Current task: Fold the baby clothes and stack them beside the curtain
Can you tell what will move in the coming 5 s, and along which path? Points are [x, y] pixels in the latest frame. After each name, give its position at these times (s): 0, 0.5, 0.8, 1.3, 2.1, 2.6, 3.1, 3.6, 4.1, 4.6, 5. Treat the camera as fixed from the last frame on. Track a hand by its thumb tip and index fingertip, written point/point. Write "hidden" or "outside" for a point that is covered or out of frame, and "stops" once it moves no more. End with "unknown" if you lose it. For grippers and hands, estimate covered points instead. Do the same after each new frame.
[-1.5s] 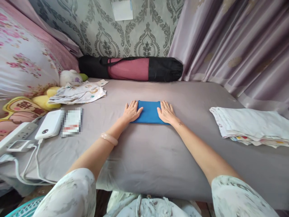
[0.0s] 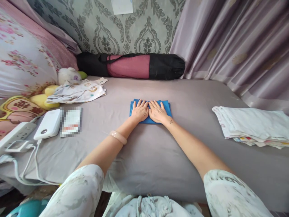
folded blue baby garment: [150, 111] [150, 111] [150, 111] [151, 112] [151, 111] [156, 85] [152, 110] stops
right hand: [150, 110]/[148, 103] [156, 106]/[160, 101] [160, 110]/[163, 103] [163, 102]/[161, 102] [163, 102]/[161, 100] [174, 88]/[169, 85] [171, 119]/[163, 120] [161, 107]/[155, 106] [153, 111]/[151, 104] [153, 108]/[151, 101] [155, 105]/[153, 99]

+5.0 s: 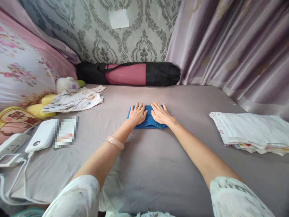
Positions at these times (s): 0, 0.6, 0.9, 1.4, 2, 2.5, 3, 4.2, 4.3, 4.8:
left hand: [147, 111]/[146, 106] [147, 112]/[146, 106] [142, 112]/[138, 107] [143, 113]/[136, 108] [145, 120]/[137, 112] [139, 120]/[135, 112] [128, 117]/[128, 111] [133, 117]/[131, 110] [137, 119]/[135, 112] [139, 120]/[136, 113]
right hand: [152, 111]/[150, 105] [152, 113]/[151, 106] [157, 111]/[158, 105] [154, 112]/[158, 106] [148, 117]/[153, 108] [141, 112]/[143, 105] [136, 111]/[139, 106] [136, 111]/[137, 105] [138, 114]/[139, 107] [148, 110]/[150, 104]

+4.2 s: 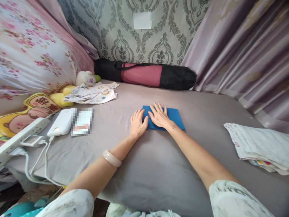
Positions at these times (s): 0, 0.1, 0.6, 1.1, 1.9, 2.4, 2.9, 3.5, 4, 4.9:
folded blue baby garment: [162, 118] [162, 118] [162, 118] [162, 118] [162, 120] [162, 121] [173, 122] [266, 132] outside outside
left hand: [146, 117]/[144, 111] [149, 120]/[147, 112] [151, 120]/[147, 113] [152, 121]/[147, 114] [146, 115]/[143, 116] [146, 112]/[143, 113] [160, 112]/[150, 111] [224, 117]/[211, 118] [281, 130]/[267, 131] [264, 140]/[251, 133]
right hand: [149, 112]/[150, 106] [150, 115]/[151, 108] [161, 113]/[162, 106] [170, 112]/[170, 108] [175, 117]/[175, 121] [177, 117]/[180, 119] [184, 120]/[189, 120] [278, 125]/[281, 127] unknown

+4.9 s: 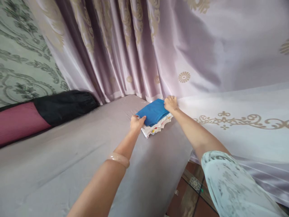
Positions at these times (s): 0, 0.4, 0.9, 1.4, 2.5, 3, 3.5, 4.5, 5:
folded blue baby garment: [154, 112] [152, 113] [133, 124] stops
left hand: [145, 117]/[141, 115] [149, 124]/[147, 119] [105, 148]/[103, 141] [86, 160]/[84, 152] [86, 158]/[84, 151] [68, 163]/[64, 163] outside unknown
right hand: [166, 102]/[165, 102] [153, 103]/[154, 103] [152, 104]/[154, 102] [138, 118]/[135, 115] [105, 139]/[101, 136] [83, 150]/[85, 144] unknown

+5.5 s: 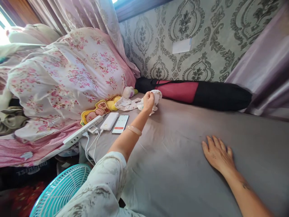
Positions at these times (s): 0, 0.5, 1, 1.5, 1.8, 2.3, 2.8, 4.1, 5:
white lion-print baby shirt: [150, 101] [172, 119] [193, 132] [226, 151] [222, 155] [211, 150] [210, 149] [205, 140] [208, 109]
left hand: [152, 92]/[155, 95] [191, 110]/[190, 117] [213, 121]/[208, 127] [222, 137]/[218, 136] [226, 140]/[218, 144] [215, 130]/[207, 137] [187, 142]/[183, 139] [182, 98]/[177, 98] [188, 81]/[184, 83]
right hand: [205, 143]/[208, 138] [208, 138]/[204, 131] [223, 134]/[217, 134] [257, 148]/[263, 156] [240, 149]/[233, 146] [224, 142]/[220, 142] [228, 140]/[224, 141] outside [273, 83]/[266, 88]

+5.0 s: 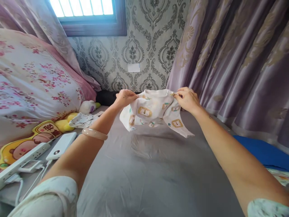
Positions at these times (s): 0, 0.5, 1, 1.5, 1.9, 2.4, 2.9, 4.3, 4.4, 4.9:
white lion-print baby shirt: [153, 110] [153, 113] [153, 115] [154, 148] [152, 151] [151, 146] [149, 139] [148, 138] stops
left hand: [137, 93]/[136, 95] [137, 92]/[135, 95] [130, 94]/[129, 95] [128, 104]/[126, 106] [135, 121]/[136, 122] [135, 121]/[134, 122] [136, 116]/[134, 117] [158, 123]/[160, 123] [161, 125]/[163, 124] [163, 125]/[165, 124]
right hand: [174, 93]/[174, 95] [173, 95]/[174, 98] [173, 98]/[175, 100] [171, 111]/[174, 115] [165, 125]/[165, 127] [161, 125]/[163, 126] [159, 120]/[161, 121] [178, 139]/[182, 142] [177, 141]/[181, 144] [180, 135]/[182, 135]

